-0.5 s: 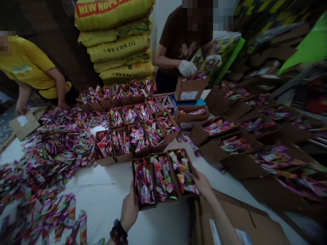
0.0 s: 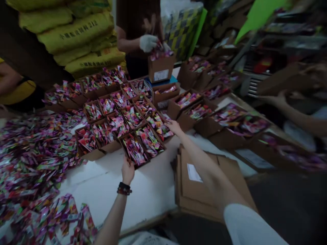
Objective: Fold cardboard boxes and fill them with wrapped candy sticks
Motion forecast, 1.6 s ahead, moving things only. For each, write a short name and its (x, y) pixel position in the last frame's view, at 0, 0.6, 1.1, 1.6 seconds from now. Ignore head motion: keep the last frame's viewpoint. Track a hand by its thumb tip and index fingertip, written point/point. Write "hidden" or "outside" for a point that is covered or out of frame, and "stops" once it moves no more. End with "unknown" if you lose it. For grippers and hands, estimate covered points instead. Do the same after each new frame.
folding cardboard box with white label: (209, 180) (220, 188) (125, 216) (117, 225)
left hand: (132, 162)/(126, 154) (203, 198)/(190, 180) (89, 218)/(91, 211) unknown
right hand: (168, 122)/(167, 119) (248, 204)/(259, 205) (156, 217)/(159, 207) (136, 222)/(142, 198)

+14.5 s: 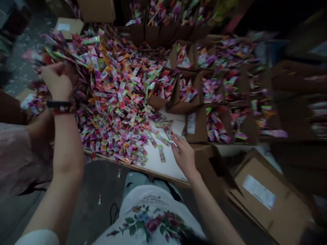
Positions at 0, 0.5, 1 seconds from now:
folding cardboard box with white label: (211, 169) (220, 176) (209, 171)
right hand: (172, 143)/(168, 135) (228, 180)/(224, 168) (204, 187)/(208, 168)

